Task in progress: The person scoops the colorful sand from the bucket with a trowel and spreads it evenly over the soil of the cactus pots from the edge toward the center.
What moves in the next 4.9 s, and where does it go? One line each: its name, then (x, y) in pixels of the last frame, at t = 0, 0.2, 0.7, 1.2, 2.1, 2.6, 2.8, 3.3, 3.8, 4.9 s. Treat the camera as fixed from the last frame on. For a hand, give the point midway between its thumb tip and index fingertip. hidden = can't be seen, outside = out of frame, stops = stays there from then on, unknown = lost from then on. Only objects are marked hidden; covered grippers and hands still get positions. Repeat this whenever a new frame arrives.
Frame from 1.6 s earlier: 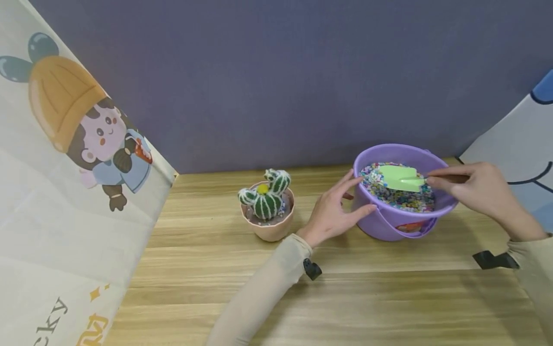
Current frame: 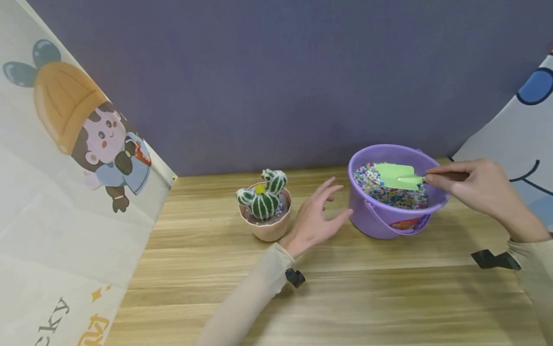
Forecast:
green trowel with wooden handle: (405, 177) (399, 178) (386, 179) (372, 180) (347, 184) (334, 188) (329, 189) (317, 193) (310, 197) (306, 196)
left hand: (351, 199) (346, 202) (333, 210) (318, 213) (268, 236) (245, 214) (246, 210) (251, 210) stops
right hand: (431, 177) (424, 177) (411, 178) (398, 178) (371, 183) (355, 183) (348, 183) (335, 186) (326, 190) (321, 189)

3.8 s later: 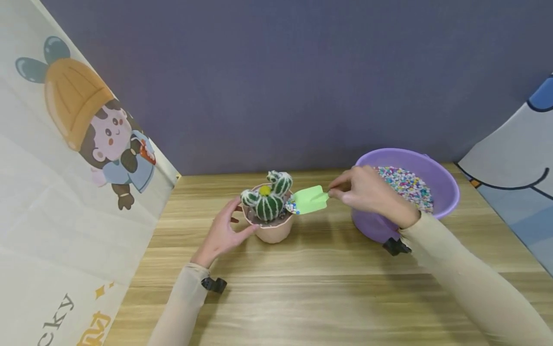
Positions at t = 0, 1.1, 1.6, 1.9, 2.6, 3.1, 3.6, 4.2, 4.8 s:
green trowel with wooden handle: (315, 199) (311, 199) (310, 200) (310, 201) (308, 205) (309, 204) (314, 198) (340, 181) (383, 173)
left hand: (255, 212) (257, 214) (256, 214) (255, 217) (256, 218) (257, 217) (258, 219) (239, 214) (307, 246)
right hand: (331, 192) (326, 191) (325, 192) (324, 194) (323, 195) (324, 196) (329, 191) (362, 177) (411, 173)

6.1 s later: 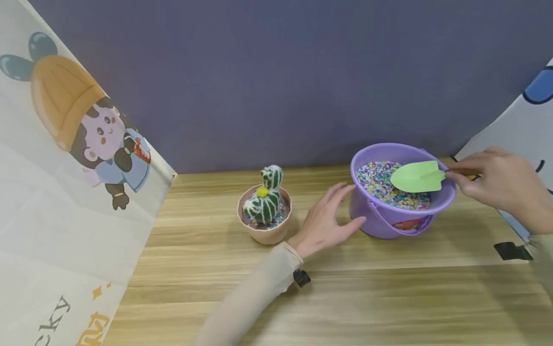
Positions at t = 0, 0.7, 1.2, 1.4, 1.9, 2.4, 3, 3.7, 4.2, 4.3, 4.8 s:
green trowel with wooden handle: (427, 177) (401, 184) (403, 178) (407, 177) (412, 176) (403, 175) (391, 177) (376, 181) (361, 183) (358, 184) (335, 192)
left hand: (364, 201) (368, 191) (368, 190) (368, 190) (368, 190) (360, 197) (340, 218) (309, 227) (261, 242) (252, 241) (245, 216)
right hand: (458, 175) (423, 181) (428, 178) (432, 177) (438, 175) (431, 174) (419, 176) (402, 179) (388, 181) (382, 181) (357, 187)

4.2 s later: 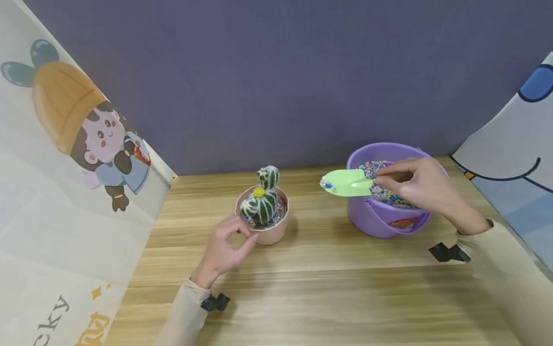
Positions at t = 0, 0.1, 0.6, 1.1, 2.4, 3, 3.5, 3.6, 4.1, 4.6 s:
green trowel with wooden handle: (356, 183) (352, 184) (330, 192) (315, 199) (305, 205) (302, 207) (303, 209) stops
left hand: (258, 241) (249, 240) (242, 216) (250, 214) (255, 216) (254, 215) (257, 226) (257, 227) stops
right hand: (382, 180) (376, 180) (352, 186) (336, 193) (320, 197) (317, 197) (318, 200) stops

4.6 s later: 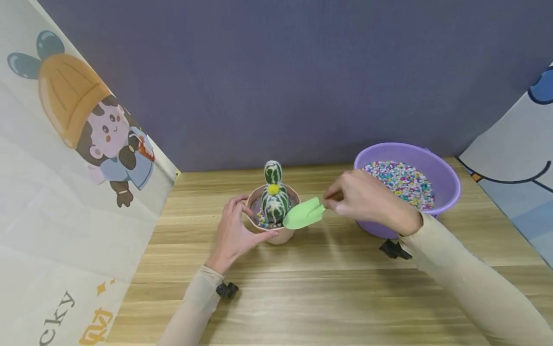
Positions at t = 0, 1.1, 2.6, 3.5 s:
green trowel with wooden handle: (310, 212) (325, 196) (385, 171) (395, 181)
left hand: (265, 229) (255, 203) (369, 202) (376, 195)
right hand: (326, 204) (344, 190) (411, 169) (419, 176)

